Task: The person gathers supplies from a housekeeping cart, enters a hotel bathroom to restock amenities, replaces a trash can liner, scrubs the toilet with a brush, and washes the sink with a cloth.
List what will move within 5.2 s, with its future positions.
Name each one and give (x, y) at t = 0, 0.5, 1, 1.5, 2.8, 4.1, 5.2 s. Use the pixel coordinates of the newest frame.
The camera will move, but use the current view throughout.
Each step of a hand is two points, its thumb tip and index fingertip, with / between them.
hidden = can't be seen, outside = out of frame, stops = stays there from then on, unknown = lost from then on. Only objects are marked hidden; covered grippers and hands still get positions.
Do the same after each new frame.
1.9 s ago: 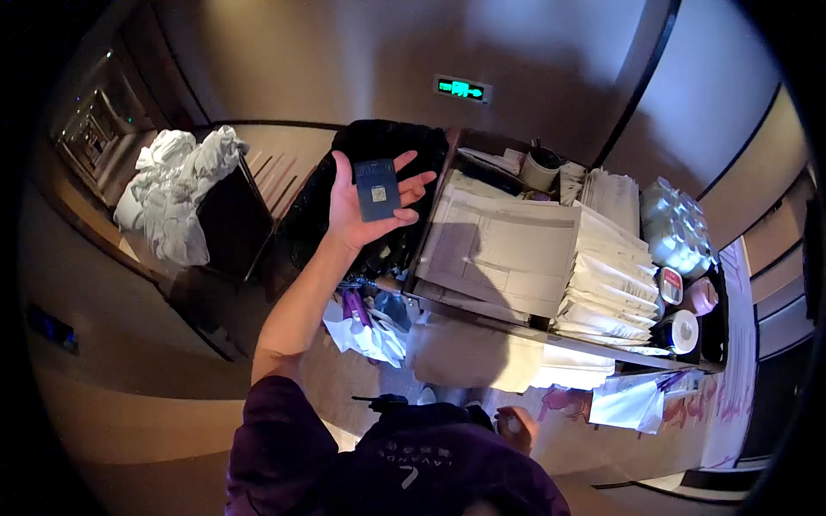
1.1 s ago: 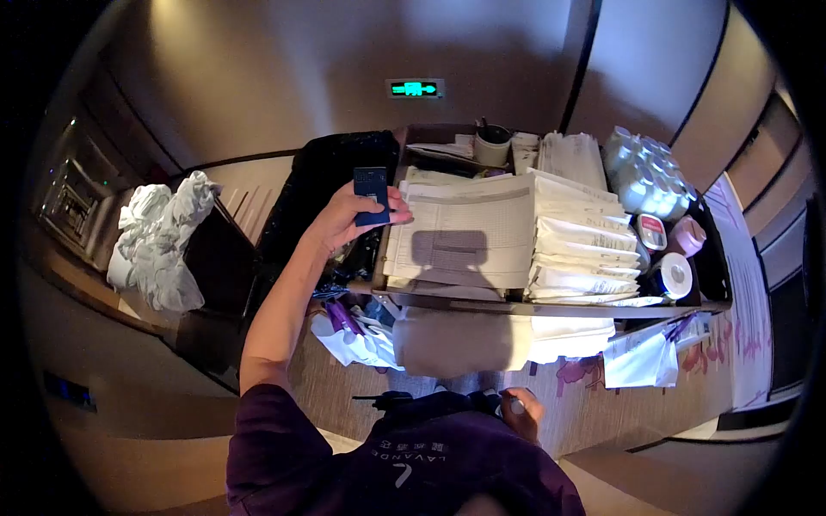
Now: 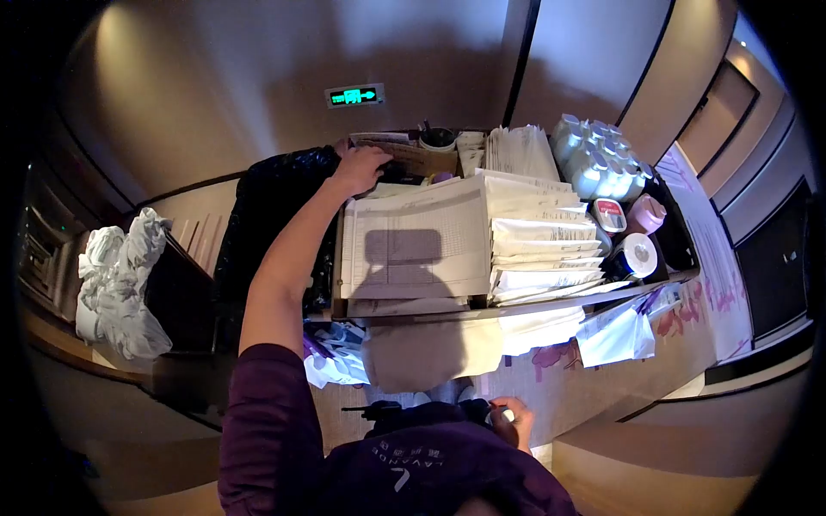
clear plastic water bottle with white cap: (506, 414) hidden hidden hidden outside (617, 272) (630, 277)
left hand: (376, 172)/(389, 157) (374, 181)/(375, 180) (366, 190)/(367, 171) (334, 515)/outside outside outside (620, 223)/(623, 214)
right hand: (493, 409)/(494, 402) (474, 418)/(473, 411) (474, 420)/(472, 416) (424, 437)/(421, 438) outside/(452, 513) (619, 273)/(619, 264) (605, 231)/(594, 206)

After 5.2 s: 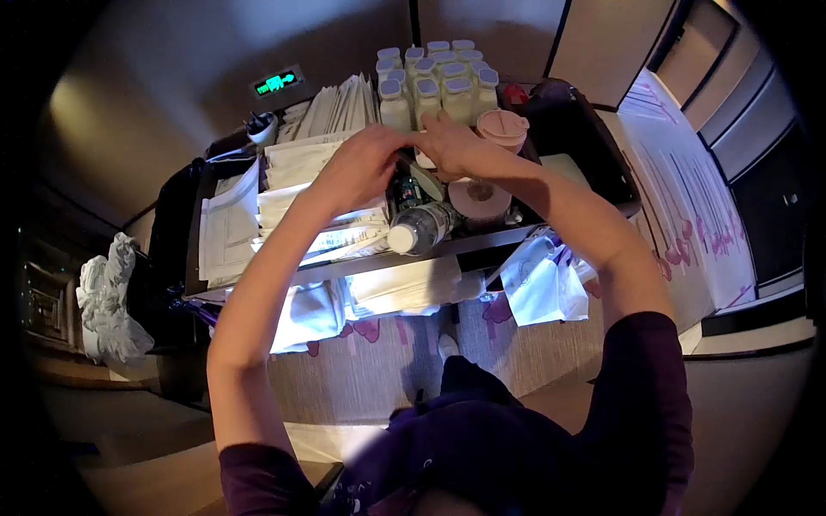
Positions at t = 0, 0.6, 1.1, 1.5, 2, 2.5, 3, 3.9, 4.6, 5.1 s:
red and white cup container: (425, 155) (433, 124) (607, 290) (619, 348) (688, 328) (695, 275) (679, 181) (596, 88) (545, 74) (504, 66)
flat pale oval case: hidden hidden (409, 102) (513, 330) (660, 304) (674, 279) (665, 180) (580, 125) (538, 114) (519, 113)
left hand: (397, 160)/(404, 146) (396, 180)/(420, 158) (392, 102)/(399, 80) (521, 330)/(535, 307) (668, 280)/(671, 296) (684, 268)/(686, 276) (673, 171)/(668, 174) (577, 116)/(574, 124) (542, 109)/(536, 117) (512, 105)/(509, 119)
right hand: (438, 170)/(419, 143) (443, 138)/(434, 89) (619, 309)/(635, 240) (624, 355)/(642, 330) (689, 330)/(703, 315) (694, 275)/(704, 262) (683, 184)/(678, 171) (601, 88)/(591, 77) (551, 73)/(535, 65) (511, 64)/(493, 60)

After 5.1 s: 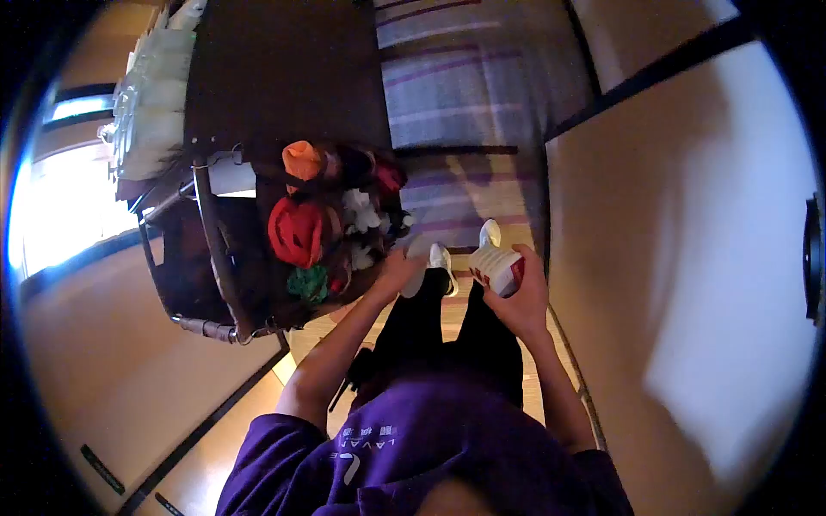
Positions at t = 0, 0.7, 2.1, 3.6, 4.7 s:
red and white cup container: (497, 270) (466, 222) (440, 185) hidden hidden
flat pale oval case: (414, 264) (406, 178) hidden hidden (413, 171)
left hand: (429, 258)/(417, 246) (404, 166)/(390, 167) (456, 207)/(449, 198) (431, 184)/(426, 182) (419, 179)/(408, 175)
right hand: (489, 287)/(518, 248) (462, 238)/(477, 204) (414, 200)/(408, 179) (443, 206)/(436, 203) (437, 204)/(428, 200)

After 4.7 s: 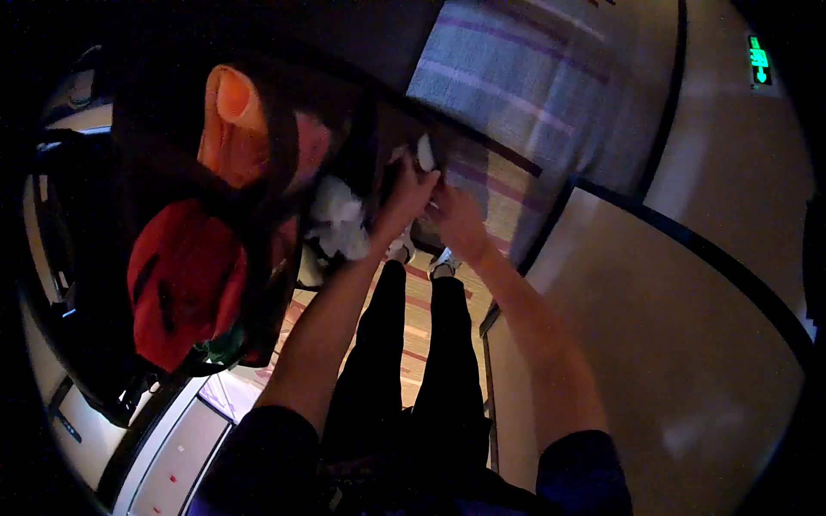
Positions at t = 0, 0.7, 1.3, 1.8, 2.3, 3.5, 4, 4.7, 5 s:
left hand: (427, 170)/(413, 153) (395, 393)/(395, 383) (181, 511)/(176, 503) unknown
right hand: (436, 218)/(426, 206) (473, 357)/(471, 346) (277, 414)/(275, 408) (156, 363)/(154, 358) (121, 260)/(120, 256) (126, 15)/(132, 12) (130, 6)/(133, 5) unknown

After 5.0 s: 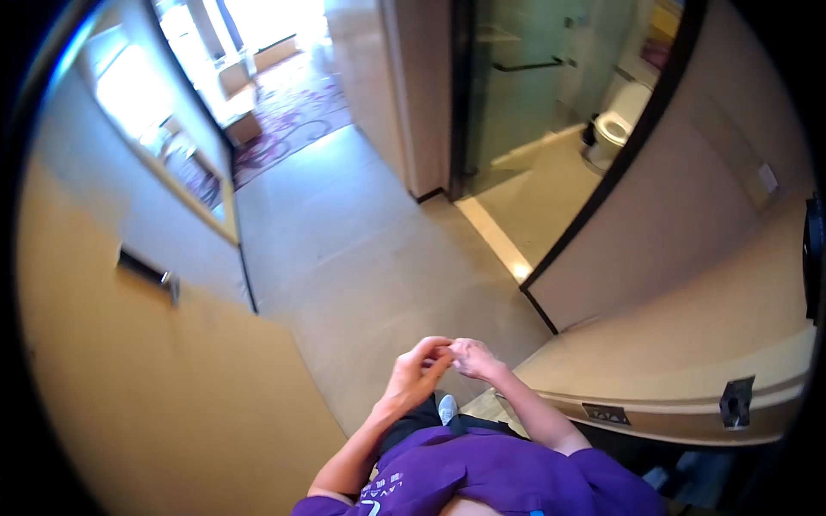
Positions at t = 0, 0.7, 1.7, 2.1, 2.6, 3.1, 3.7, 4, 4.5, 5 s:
left hand: (448, 358)/(448, 343) (479, 159)/(485, 153) (596, 124)/(600, 127) (621, 124)/(624, 128) (653, 157)/(654, 162) (673, 182)/(675, 188) (666, 179)/(667, 185) (664, 176)/(665, 181) (657, 173)/(658, 179) (659, 178)/(663, 184)
right hand: (453, 357)/(448, 347) (489, 217)/(490, 211) (625, 156)/(632, 155) (669, 200)/(674, 204) (670, 252)/(674, 263) (681, 258)/(679, 266) (673, 237)/(672, 240) (667, 242)/(668, 243) (678, 241)/(681, 242) (676, 248)/(678, 248)

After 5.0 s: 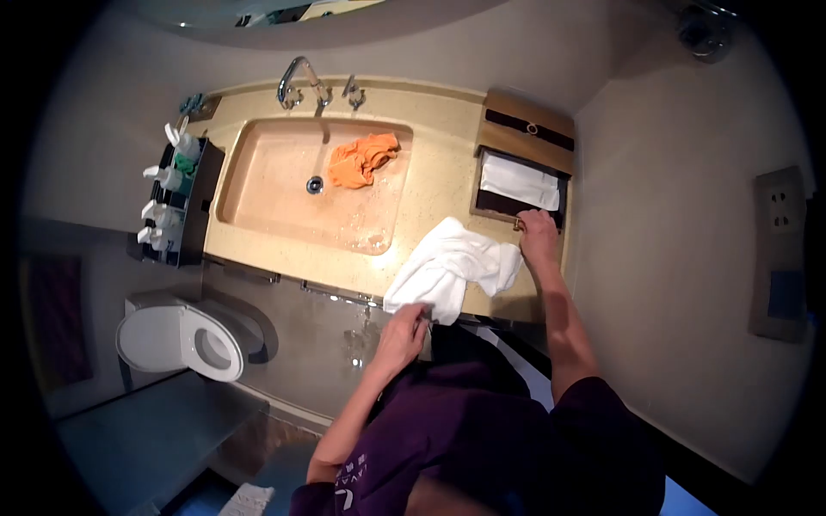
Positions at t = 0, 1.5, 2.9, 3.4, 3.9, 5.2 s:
crumpled white towel: (448, 267) (398, 320) (520, 245) (520, 245) hidden hidden
left hand: (425, 322)/(424, 304) (337, 392)/(326, 363) (313, 425)/(310, 418) (267, 394)/(266, 386) (227, 399)/(227, 396) (227, 375)/(231, 373)
right hand: (525, 225)/(520, 219) (363, 386)/(347, 348) (382, 361)/(370, 350) (285, 351)/(279, 345) (165, 359)/(161, 352) (130, 326)/(126, 328)

